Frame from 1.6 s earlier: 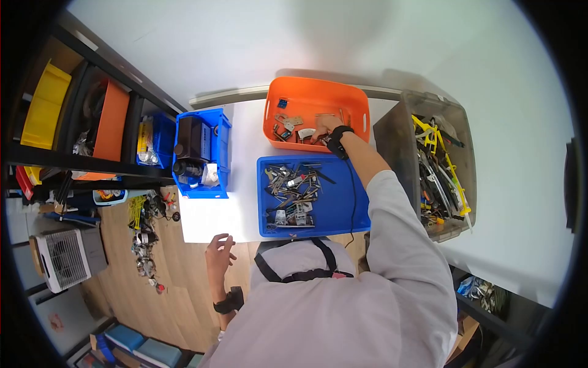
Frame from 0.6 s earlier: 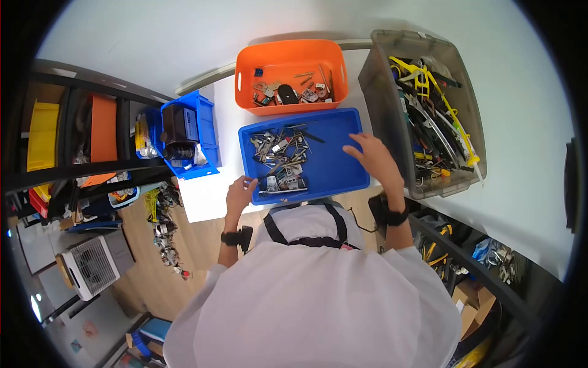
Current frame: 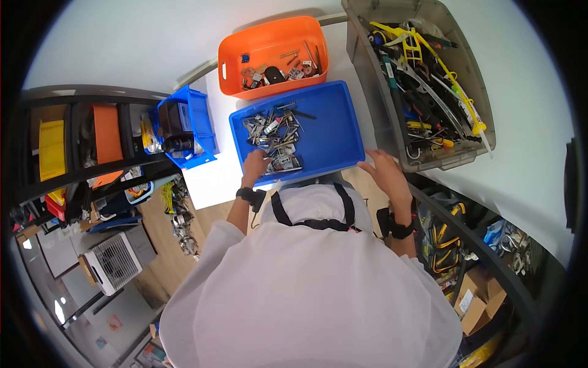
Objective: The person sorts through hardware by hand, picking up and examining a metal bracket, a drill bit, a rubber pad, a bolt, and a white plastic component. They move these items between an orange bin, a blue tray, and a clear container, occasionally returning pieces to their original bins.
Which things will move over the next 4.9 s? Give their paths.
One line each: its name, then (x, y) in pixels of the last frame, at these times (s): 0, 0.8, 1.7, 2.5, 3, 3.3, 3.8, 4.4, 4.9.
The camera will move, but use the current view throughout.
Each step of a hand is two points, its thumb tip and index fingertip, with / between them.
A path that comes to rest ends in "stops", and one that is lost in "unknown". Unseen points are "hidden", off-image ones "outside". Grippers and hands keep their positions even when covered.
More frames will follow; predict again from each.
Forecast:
small metal bracket: hidden hidden hidden (283, 150) (279, 142) (278, 141) (268, 154) (260, 148) (246, 158)
left hand: (271, 159)/(266, 154) (281, 152)/(276, 151) (277, 147)/(271, 146) (277, 151)/(277, 151) (277, 152)/(273, 141) (275, 155)/(272, 144) (271, 156)/(263, 156) (257, 153)/(257, 144) (244, 158)/(243, 154)
right hand: (361, 163)/(369, 150) (346, 177)/(359, 165) (336, 174)/(350, 159) (290, 152)/(290, 146) (289, 133)/(283, 138) (289, 135)/(283, 137) (290, 137)/(288, 127) (266, 150)/(265, 125) (250, 167)/(246, 149)

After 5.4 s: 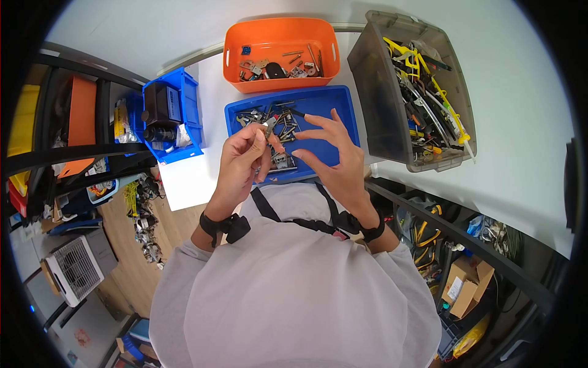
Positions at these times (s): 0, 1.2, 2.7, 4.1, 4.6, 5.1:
small metal bracket: (266, 132) (229, 80) hidden hidden hidden hidden
thin silver drill bit: hidden hidden hidden (298, 138) (306, 146) (405, 135)
left hand: (257, 128)/(275, 136) (235, 82)/(229, 83) (274, 139)/(272, 140) (290, 130)/(288, 126) (288, 145)/(289, 134) (266, 150)/(264, 144)
right hand: (298, 153)/(304, 131) (338, 150)/(348, 129) (349, 171)/(355, 162) (330, 158)/(334, 146) (324, 153)/(324, 149) (415, 149)/(417, 147)

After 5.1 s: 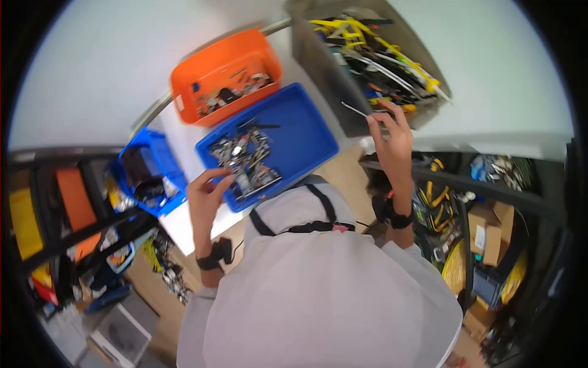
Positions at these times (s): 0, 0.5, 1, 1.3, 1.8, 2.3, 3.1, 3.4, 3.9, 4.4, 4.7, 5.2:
thin silver drill bit: (356, 110) (407, 114) hidden hidden hidden hidden hidden hidden hidden hidden hidden hidden
brass-colored expansion bolt: hidden hidden hidden hidden hidden (253, 165) (246, 158) (238, 141) (266, 70) stops
left hand: (230, 179)/(228, 173) (239, 181)/(236, 175) (236, 175)/(233, 174) (240, 167)/(235, 167) (252, 167)/(248, 166) (243, 167)/(240, 166) (222, 176)/(214, 171) (224, 170)/(218, 164) (221, 194)/(214, 191) (225, 186)/(219, 185) (237, 174)/(230, 171) (241, 171)/(231, 173)
right hand: (372, 121)/(374, 117) (414, 118)/(417, 116) (410, 116)/(414, 110) (406, 123)/(410, 117) (403, 135)/(408, 128) (364, 133)/(367, 122) (260, 153)/(254, 140) (240, 129)/(240, 124) (266, 74)/(272, 72) (274, 84)/(277, 72) (310, 107)/(312, 98) (322, 138)/(324, 130)

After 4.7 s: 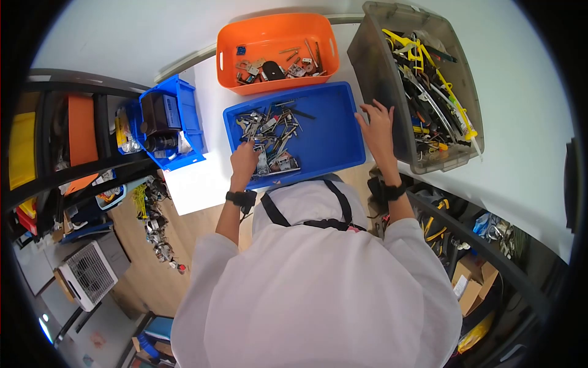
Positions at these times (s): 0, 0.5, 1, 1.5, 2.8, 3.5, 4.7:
white plastic-covered bracket: (262, 161) (261, 161) (289, 157) (293, 178) (242, 79) hidden hidden
left hand: (260, 152)/(253, 146) (263, 150)/(252, 148) (283, 162)/(277, 148) (283, 190)/(279, 161) (237, 79)/(226, 76) (282, 164)/(282, 155) (264, 145)/(260, 145)
right hand: (358, 114)/(362, 106) (358, 148)/(362, 141) (308, 170)/(305, 150) (303, 187)/(302, 168) (366, 178)/(372, 168) (356, 174)/(363, 163) (352, 173)/(359, 161)

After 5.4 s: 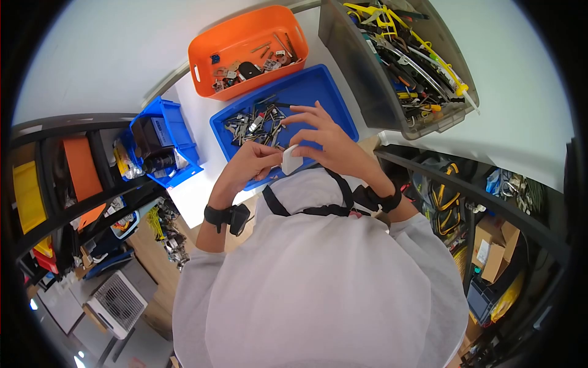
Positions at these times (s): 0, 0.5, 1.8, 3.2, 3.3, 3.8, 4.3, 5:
white plastic-covered bracket: (291, 160) (286, 141) (220, 86) hidden hidden hidden hidden hidden
white plastic component with hole: (258, 164) (258, 164) (258, 164) (254, 164) (249, 160) (254, 148) (257, 100) (251, 70)
left hand: (283, 158)/(287, 161) (271, 150)/(277, 142) (245, 130)/(240, 129) (249, 163)/(245, 163) (247, 161)/(244, 163) (240, 149)/(245, 146) (229, 152)/(233, 145) (228, 183)/(229, 179)
right hand: (293, 157)/(291, 147) (293, 131)/(290, 129) (343, 138)/(341, 134) (335, 144)/(336, 139) (335, 143)/(336, 138) (276, 160)/(265, 128) (268, 115)/(267, 91) (248, 74)/(262, 68)

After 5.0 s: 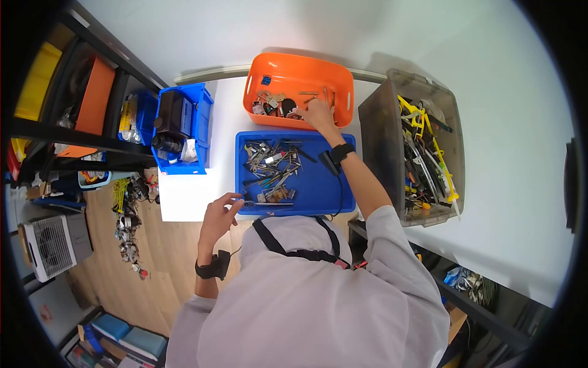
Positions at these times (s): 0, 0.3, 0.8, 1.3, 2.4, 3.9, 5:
long black strip: hidden hidden hidden hidden (279, 188) (363, 184) (337, 118)
left hand: (241, 202)/(240, 198) (248, 199)/(245, 196) (256, 181)/(252, 174) (256, 178)/(255, 180) (286, 198)/(290, 189) (335, 189)/(336, 180) (250, 214)/(240, 201)
right hand: (294, 114)/(307, 115) (313, 119)/(322, 119) (357, 191)/(362, 189) (356, 210)/(360, 209) (301, 214)/(302, 202) (387, 182)/(385, 178) (338, 121)/(338, 116)

